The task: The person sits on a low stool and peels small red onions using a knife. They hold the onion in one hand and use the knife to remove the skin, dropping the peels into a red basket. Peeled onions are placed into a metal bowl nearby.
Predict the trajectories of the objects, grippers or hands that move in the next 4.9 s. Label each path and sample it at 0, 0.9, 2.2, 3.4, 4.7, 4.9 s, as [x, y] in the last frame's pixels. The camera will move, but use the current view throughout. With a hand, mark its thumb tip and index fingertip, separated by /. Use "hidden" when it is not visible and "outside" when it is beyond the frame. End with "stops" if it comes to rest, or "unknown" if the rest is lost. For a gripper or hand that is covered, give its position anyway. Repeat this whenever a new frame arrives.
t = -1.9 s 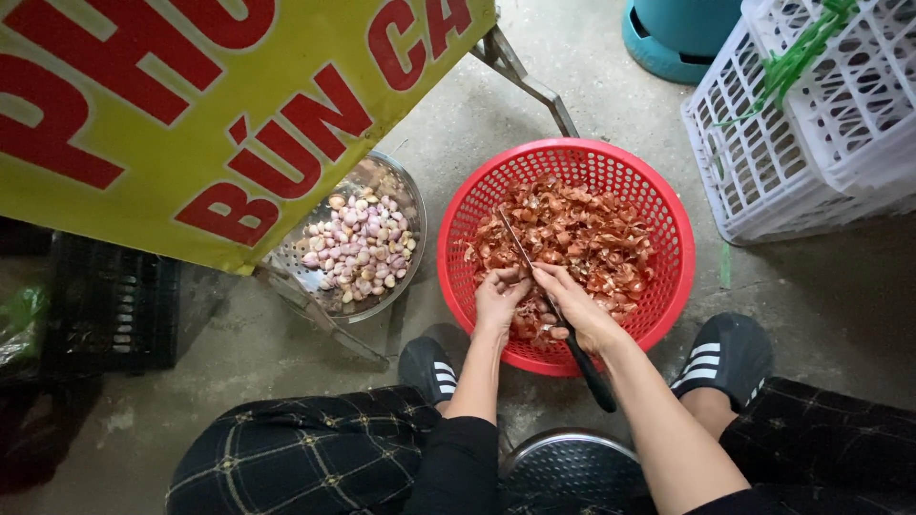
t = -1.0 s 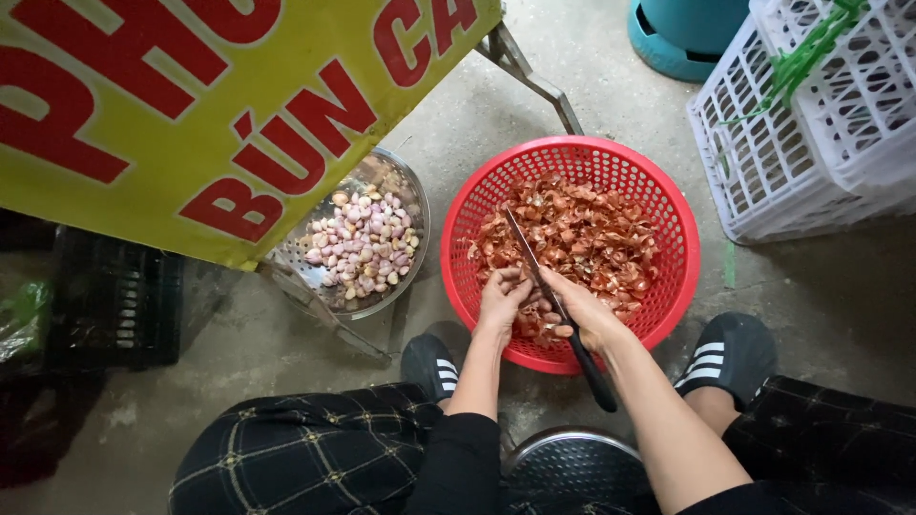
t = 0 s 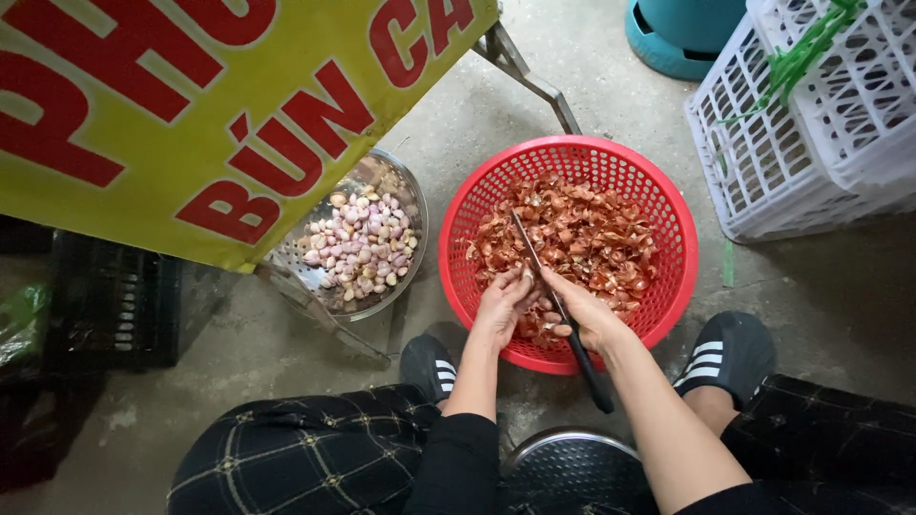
black-handled knife: [557, 305] [555, 308] [550, 306] [601, 292] [675, 209] [671, 205]
left hand: [529, 275]/[523, 268] [520, 276]/[515, 268] [529, 280]/[524, 273] [579, 304]/[567, 276] [622, 257]/[601, 198] [617, 295]/[620, 235]
right hand: [539, 267]/[534, 282] [542, 263]/[533, 293] [526, 275]/[537, 268] [573, 268]/[582, 265] [650, 192]/[651, 177] [646, 190]/[648, 175]

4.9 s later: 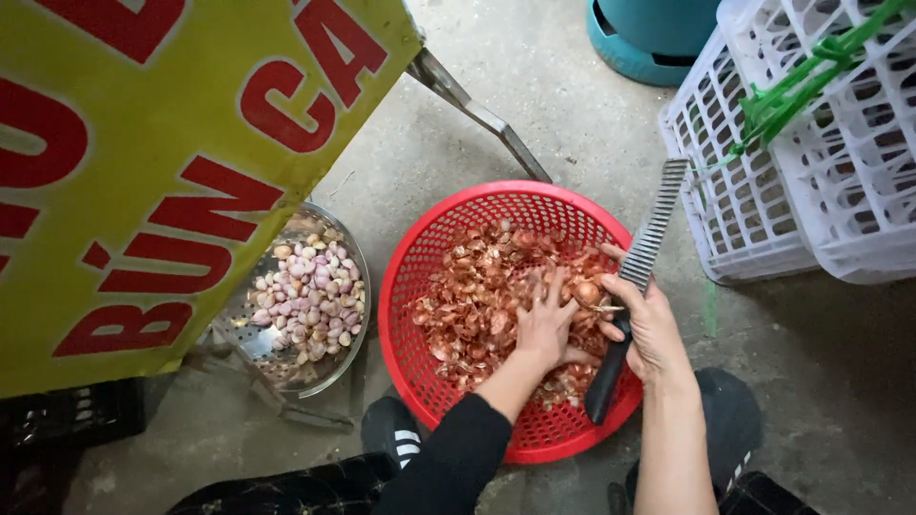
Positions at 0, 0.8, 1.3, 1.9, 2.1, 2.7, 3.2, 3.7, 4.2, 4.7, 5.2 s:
black-handled knife: [631, 292] [626, 299] [596, 306] [532, 355] [518, 360] [506, 369] [522, 346] [498, 380] [468, 418] [464, 421] [482, 398]
small red onion: [587, 292] [583, 295] [552, 300] [500, 342] [492, 349] [481, 360] [486, 347] [466, 356] [438, 353] stops
left hand: [586, 364]/[587, 292] [514, 315]/[499, 250] [544, 354]/[529, 287] [491, 326]/[497, 317] [489, 335]/[498, 326] [470, 361]/[472, 334] [475, 348]/[480, 326] [457, 356]/[453, 321] [452, 334]/[442, 326] [461, 348]/[448, 334] [464, 344]/[453, 335]
right hand: [600, 278]/[605, 249] [596, 281]/[599, 252] [561, 287]/[570, 261] [495, 352]/[497, 330] [485, 350]/[490, 344] [476, 346]/[473, 360] [488, 326]/[499, 341] [463, 351]/[470, 344] [409, 404]/[437, 337] [408, 408]/[438, 345] [444, 375]/[463, 347]

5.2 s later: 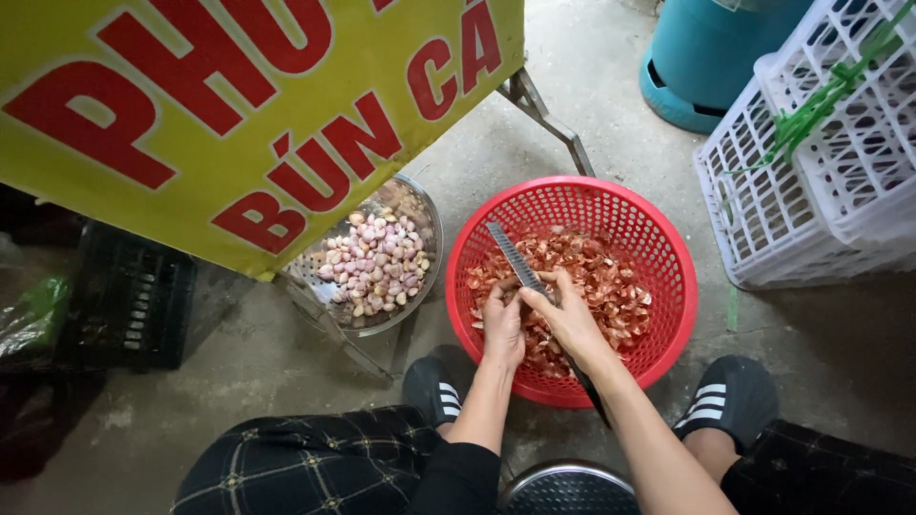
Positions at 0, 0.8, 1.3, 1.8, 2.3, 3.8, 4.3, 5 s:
black-handled knife: [550, 318] [560, 309] [568, 309] [564, 312] [547, 312] [571, 318] [553, 325] [564, 328]
small red onion: [511, 292] [530, 287] [530, 287] [519, 279] [504, 295] [526, 284] [524, 287] [532, 297]
right hand: [523, 289]/[535, 279] [546, 268]/[550, 287] [557, 264]/[552, 283] [553, 273]/[543, 279] [512, 300]/[525, 272] [567, 267]/[546, 303] [536, 283]/[529, 275] [549, 280]/[540, 294]

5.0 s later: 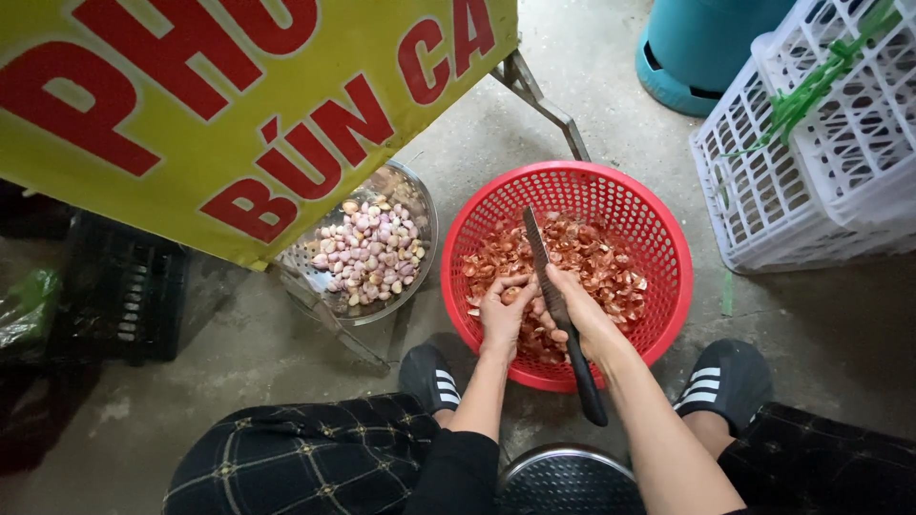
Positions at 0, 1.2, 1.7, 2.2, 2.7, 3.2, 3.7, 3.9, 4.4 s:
black-handled knife: [560, 313] [561, 314] [573, 309] [555, 312] [568, 313] [557, 315] [568, 315] [548, 319] [599, 269]
small red onion: [528, 283] [522, 281] [524, 285] [521, 285] [521, 280] [520, 281] [450, 250] [493, 246] hidden
left hand: [536, 284]/[526, 276] [516, 283]/[516, 276] [524, 279]/[517, 274] [522, 279]/[516, 275] [519, 280]/[517, 271] [520, 281]/[515, 269] [447, 257]/[441, 247] [484, 257]/[482, 246] [482, 266]/[476, 261]
right hand: [544, 266]/[536, 280] [543, 276]/[534, 285] [555, 267]/[550, 272] [536, 280]/[529, 277] [547, 269]/[557, 263] [537, 277]/[529, 297] [552, 267]/[557, 264] [519, 274]/[525, 242] [604, 225]/[578, 251]

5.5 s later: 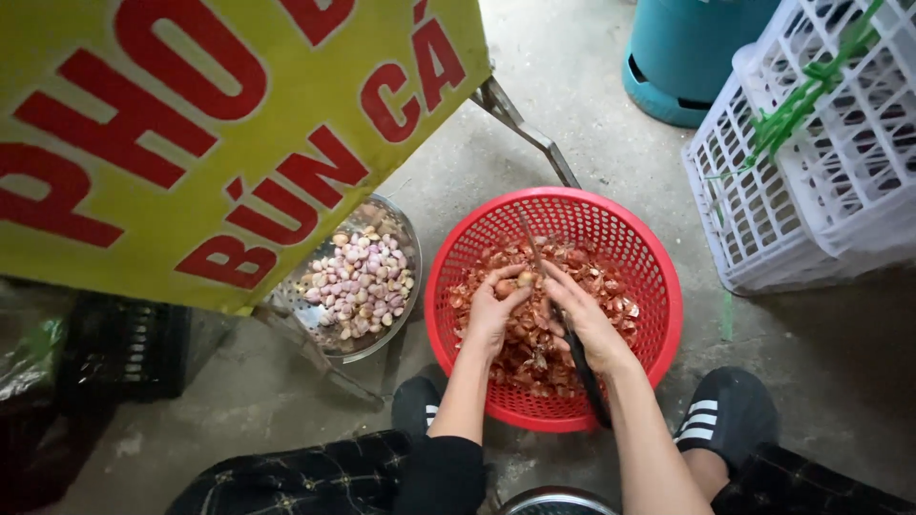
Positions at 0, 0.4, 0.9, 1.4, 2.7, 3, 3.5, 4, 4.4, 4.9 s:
black-handled knife: [561, 315] [525, 338] [517, 344] [511, 340] [536, 353] [515, 352] [509, 354] [523, 346] [509, 350] [505, 361]
small red onion: [525, 279] [506, 288] [492, 293] [486, 302] [487, 310] [486, 306] [477, 311] [465, 309] [471, 306] hidden
small red onion: [505, 288] [484, 302] [469, 306] [464, 310] [462, 318] [463, 316] [453, 322] [442, 328] [450, 328] [447, 309]
left hand: [536, 290]/[523, 264] [504, 300]/[493, 286] [500, 298]/[480, 281] [499, 303]/[481, 290] [486, 316]/[482, 298] [493, 317]/[484, 295] [489, 319]/[477, 298] [461, 314]/[460, 299] [465, 311]/[465, 303] [434, 295]/[443, 282]
right hand: [545, 282]/[540, 261] [505, 320]/[508, 283] [494, 325]/[496, 283] [489, 329]/[488, 292] [512, 318]/[509, 292] [491, 330]/[488, 299] [486, 328]/[480, 303] [508, 308]/[496, 318] [492, 315]/[490, 325] [480, 335]/[485, 297]

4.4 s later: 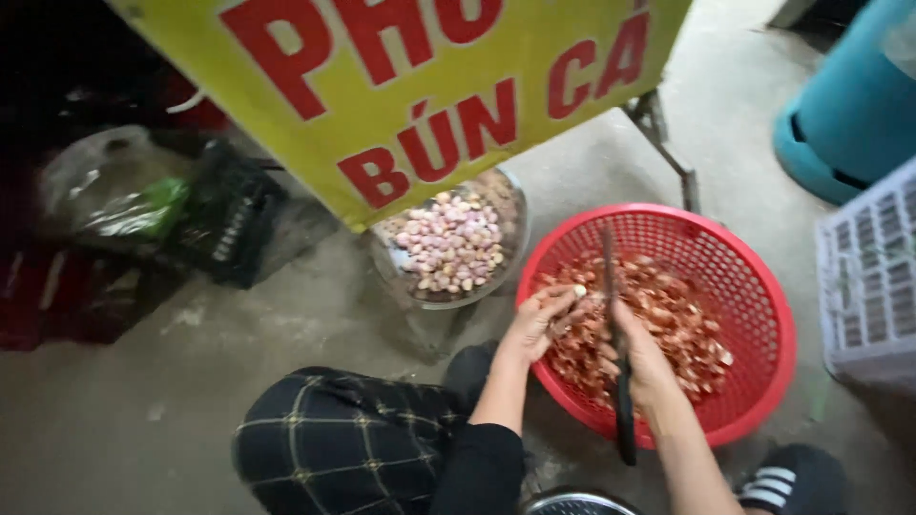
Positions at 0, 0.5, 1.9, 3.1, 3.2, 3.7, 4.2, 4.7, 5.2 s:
black-handled knife: [617, 340] [616, 348] [617, 361] [654, 355] [660, 354] [658, 352] [629, 339] stops
small red onion: [550, 305] [552, 286] [588, 311] [601, 306] [603, 306] [601, 300] [582, 310] [579, 311] [585, 317]
left hand: [572, 293]/[571, 286] [547, 268]/[556, 260] [607, 311]/[596, 297] [608, 308]/[609, 298] [609, 310]/[612, 299] [592, 301]/[599, 290] [598, 298]/[602, 294] [601, 304]/[603, 295] [608, 316]/[609, 301]
right hand: [613, 302]/[601, 312] [604, 314]/[608, 284] [614, 309]/[616, 307] [654, 308]/[633, 326] [666, 299]/[643, 323] [662, 305]/[644, 316] [604, 320]/[622, 284] [606, 322]/[620, 287] [605, 324]/[618, 304]

